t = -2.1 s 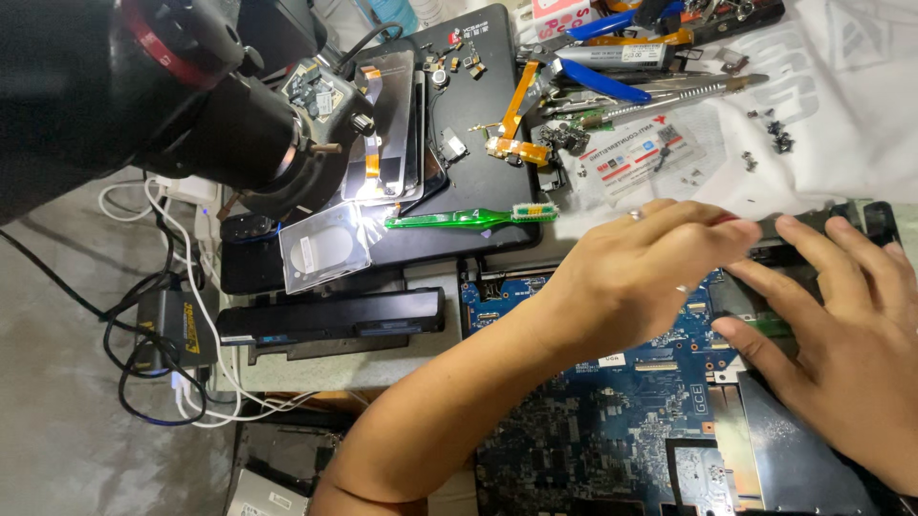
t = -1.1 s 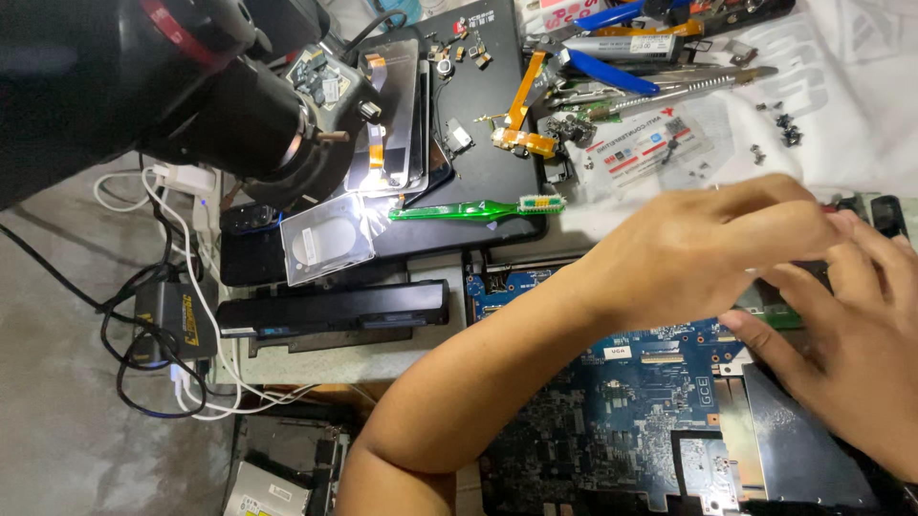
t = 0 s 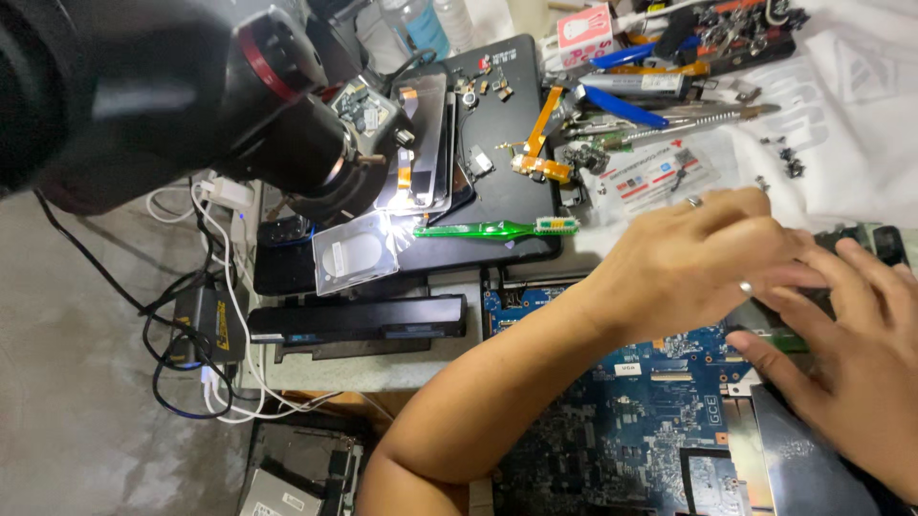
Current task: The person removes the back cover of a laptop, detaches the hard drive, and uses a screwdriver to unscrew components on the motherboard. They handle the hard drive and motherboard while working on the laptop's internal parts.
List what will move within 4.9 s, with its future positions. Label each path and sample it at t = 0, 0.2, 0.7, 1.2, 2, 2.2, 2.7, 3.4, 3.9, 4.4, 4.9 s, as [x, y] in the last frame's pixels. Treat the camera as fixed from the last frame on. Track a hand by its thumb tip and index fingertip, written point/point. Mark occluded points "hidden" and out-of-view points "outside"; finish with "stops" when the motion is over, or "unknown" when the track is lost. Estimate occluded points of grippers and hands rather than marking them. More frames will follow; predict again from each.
small screwdriver with red cap: [814, 254] [816, 262] [780, 232] [792, 249] [771, 249] [769, 249] [610, 252] [518, 337] [518, 338] [426, 329] [470, 389]
left hand: [770, 275]/[800, 256] [767, 289]/[815, 259] [773, 267]/[811, 225] [777, 292]/[796, 242] [786, 271]/[797, 231] [766, 272]/[772, 242] [625, 279]/[597, 250] [513, 335]/[491, 303] [512, 335]/[492, 303] [439, 346]/[430, 312] [480, 384]/[464, 334]
right hand: [740, 341]/[763, 290] [736, 339]/[764, 290] [744, 340]/[754, 281] [744, 337]/[754, 284] [740, 291]/[746, 270] [747, 292]/[750, 270] [742, 280]/[745, 270] [740, 178]/[748, 176] [714, 191]/[714, 188] [777, 399]/[770, 335] [742, 377]/[758, 333]

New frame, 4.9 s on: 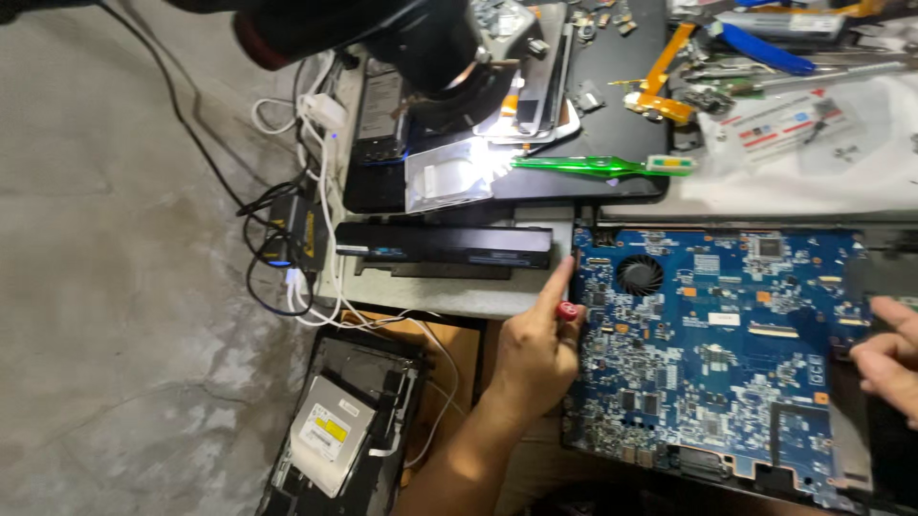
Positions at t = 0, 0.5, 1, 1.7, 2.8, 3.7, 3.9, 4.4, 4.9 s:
small screwdriver with red cap: [568, 314] [574, 314] [570, 313] [563, 310] [556, 305] [550, 298] [547, 298] [533, 326] [569, 399]
blue laptop motherboard: [710, 344] [718, 347] [719, 346] [702, 345] [716, 344] [742, 340] [753, 332] [747, 333] [729, 356]
left hand: [579, 311]/[570, 259] [572, 317]/[575, 261] [565, 318]/[570, 261] [568, 311]/[570, 258] [568, 304]/[567, 257] [565, 298]/[567, 256] [563, 299]/[565, 257] [566, 321]/[562, 298] [619, 436]/[597, 347]
right hand: [845, 355]/[870, 315] [848, 351]/[867, 336] [862, 358]/[880, 307] [841, 380]/[873, 305] [824, 384]/[847, 339] [846, 381]/[837, 377] [851, 380]/[841, 375] [861, 385]/[847, 377] [853, 384]/[882, 348]

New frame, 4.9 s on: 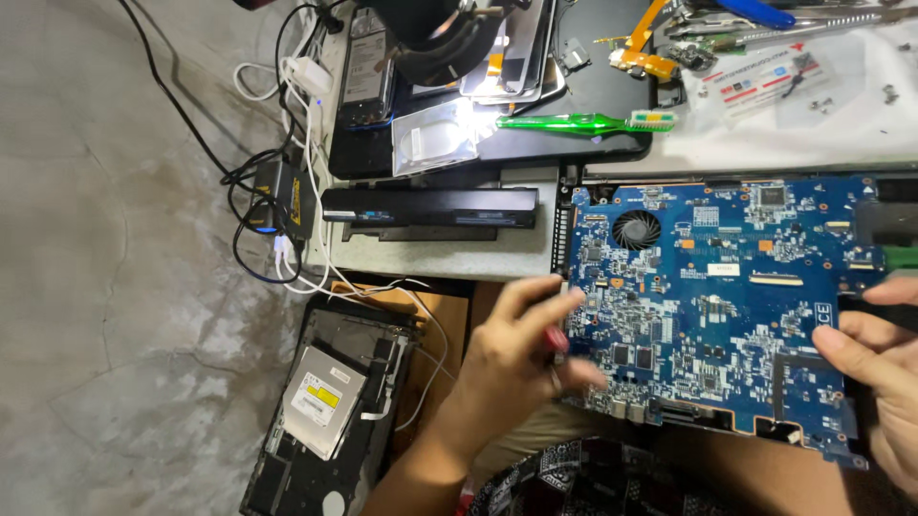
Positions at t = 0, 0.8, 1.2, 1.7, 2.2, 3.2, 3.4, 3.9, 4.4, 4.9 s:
small screwdriver with red cap: [555, 348] [579, 420] [580, 437] [578, 446] [570, 417] [545, 423] [544, 419] [542, 419] [544, 420] [551, 418]
left hand: [606, 382]/[583, 296] [589, 410]/[601, 371] [596, 416]/[601, 386] [601, 432]/[604, 409] [612, 442]/[577, 364] [596, 420]/[570, 369] [597, 424]/[572, 371] [599, 427]/[576, 373] [600, 430]/[580, 370] [605, 425]/[588, 363]
right hand: [836, 333]/[864, 297] [832, 333]/[872, 287] [827, 335]/[873, 290] [835, 329]/[886, 279] [833, 324]/[882, 281] [828, 334]/[850, 305] [827, 333]/[842, 311] [831, 333]/[831, 329] [830, 349]/[884, 283] [819, 337]/[879, 268]

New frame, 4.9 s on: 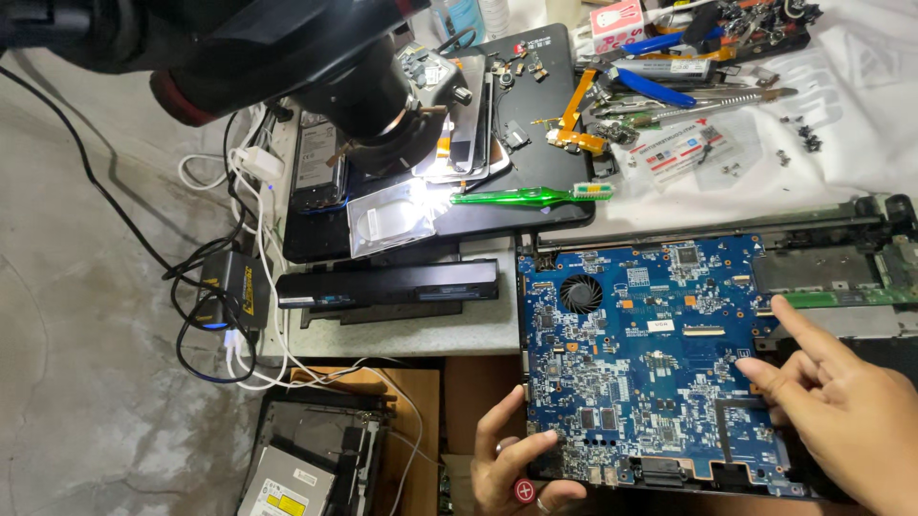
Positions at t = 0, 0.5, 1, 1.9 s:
small screwdriver with red cap: [525, 492] [531, 488] [534, 488] [789, 335]
left hand: [577, 491]/[553, 427] [583, 492]/[551, 426] [582, 487]/[553, 428] [786, 348]/[793, 295]
right hand: [747, 371]/[780, 304] [759, 375]/[767, 315] outside/[910, 254] outside

